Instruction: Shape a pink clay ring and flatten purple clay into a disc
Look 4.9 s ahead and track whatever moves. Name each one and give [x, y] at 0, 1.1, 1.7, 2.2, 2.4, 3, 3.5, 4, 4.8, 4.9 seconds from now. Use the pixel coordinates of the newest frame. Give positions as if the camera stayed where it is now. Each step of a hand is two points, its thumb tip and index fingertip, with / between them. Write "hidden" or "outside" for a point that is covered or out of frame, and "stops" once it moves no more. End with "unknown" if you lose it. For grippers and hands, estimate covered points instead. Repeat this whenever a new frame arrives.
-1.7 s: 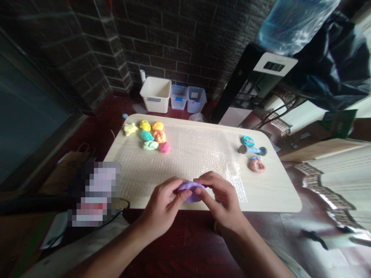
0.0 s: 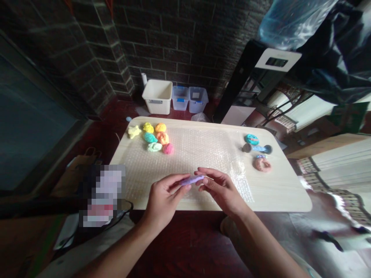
purple clay: [192, 180] [195, 184] [197, 180] [194, 188] [194, 190] [193, 185] [188, 175] [182, 177] [188, 167] [186, 170]
left hand: [192, 184]/[193, 176] [194, 185]/[194, 183] [188, 179]/[190, 170] [194, 182]/[194, 179] [195, 183]/[195, 181] [195, 185]/[194, 183] [189, 183]/[183, 170] [183, 181]/[174, 168] [164, 162]/[167, 163] [164, 164]/[166, 164]
right hand: [204, 179]/[200, 171] [194, 188]/[194, 187] [201, 184]/[196, 176] [198, 181]/[195, 181] [198, 180]/[196, 186] [196, 178]/[195, 184] [195, 172]/[193, 169] [189, 173]/[191, 175] [188, 173]/[194, 158] [186, 174]/[194, 161]

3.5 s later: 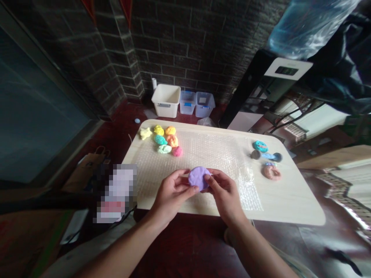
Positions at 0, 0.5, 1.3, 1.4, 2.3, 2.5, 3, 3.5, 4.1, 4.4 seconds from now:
purple clay: [199, 178] [193, 179] [199, 169] [196, 172] stops
pale green clay: [165, 149] [165, 149] [165, 149] [165, 149] [165, 149] [165, 149] [179, 160] [196, 178] [196, 171] [201, 171]
left hand: [200, 186]/[194, 172] [194, 183]/[185, 170] [176, 164]/[178, 165] [175, 165]/[177, 166] [163, 151]/[164, 141] [164, 156]/[165, 146] [182, 165]/[175, 160] [197, 183]/[204, 171] [197, 175]/[200, 166] [202, 178]/[202, 158]
right hand: [206, 176]/[203, 173] [201, 176]/[201, 178] [199, 176]/[203, 162] [196, 177]/[202, 164] [211, 180]/[208, 173] [216, 180]/[212, 174] [217, 178]/[212, 172] [202, 183]/[198, 177] [202, 179]/[197, 173] [206, 179]/[204, 167]

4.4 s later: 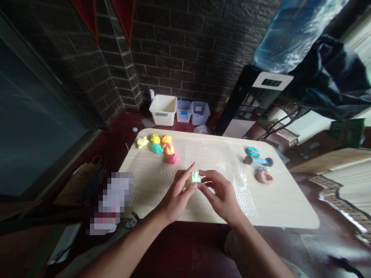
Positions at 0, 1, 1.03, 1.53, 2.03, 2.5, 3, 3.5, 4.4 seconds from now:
pale green clay: [195, 178] [200, 185] [200, 184] [208, 192] [204, 184] [198, 192] [210, 258] [184, 190] [208, 189]
left hand: [195, 183]/[195, 165] [200, 192]/[194, 181] [199, 190]/[195, 180] [203, 187]/[207, 185] [205, 186]/[205, 184] [195, 184]/[196, 189] outside/[204, 245] [182, 194]/[176, 185] [207, 185]/[205, 178]
right hand: [199, 185]/[197, 173] [205, 188]/[208, 179] [205, 188]/[208, 180] [209, 191]/[207, 187] [206, 190]/[207, 183] [214, 176]/[207, 179] [127, 195]/[119, 182] [178, 176]/[170, 179] [207, 189]/[205, 192]

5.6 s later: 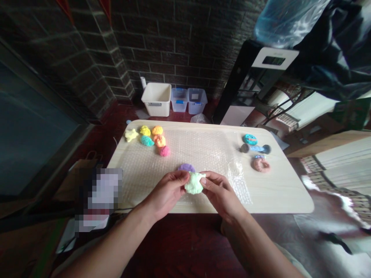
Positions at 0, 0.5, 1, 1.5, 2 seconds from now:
pale green clay: [194, 183] [193, 176] [192, 177] [189, 173] [192, 175]
left hand: [192, 173]/[190, 179] [199, 181]/[196, 176] [194, 178]/[195, 177] [197, 181]/[194, 174] [194, 181]/[194, 179]
right hand: [201, 180]/[197, 180] [196, 179]/[199, 179] [194, 183]/[197, 179] [194, 181]/[195, 176] [192, 182]/[192, 174]

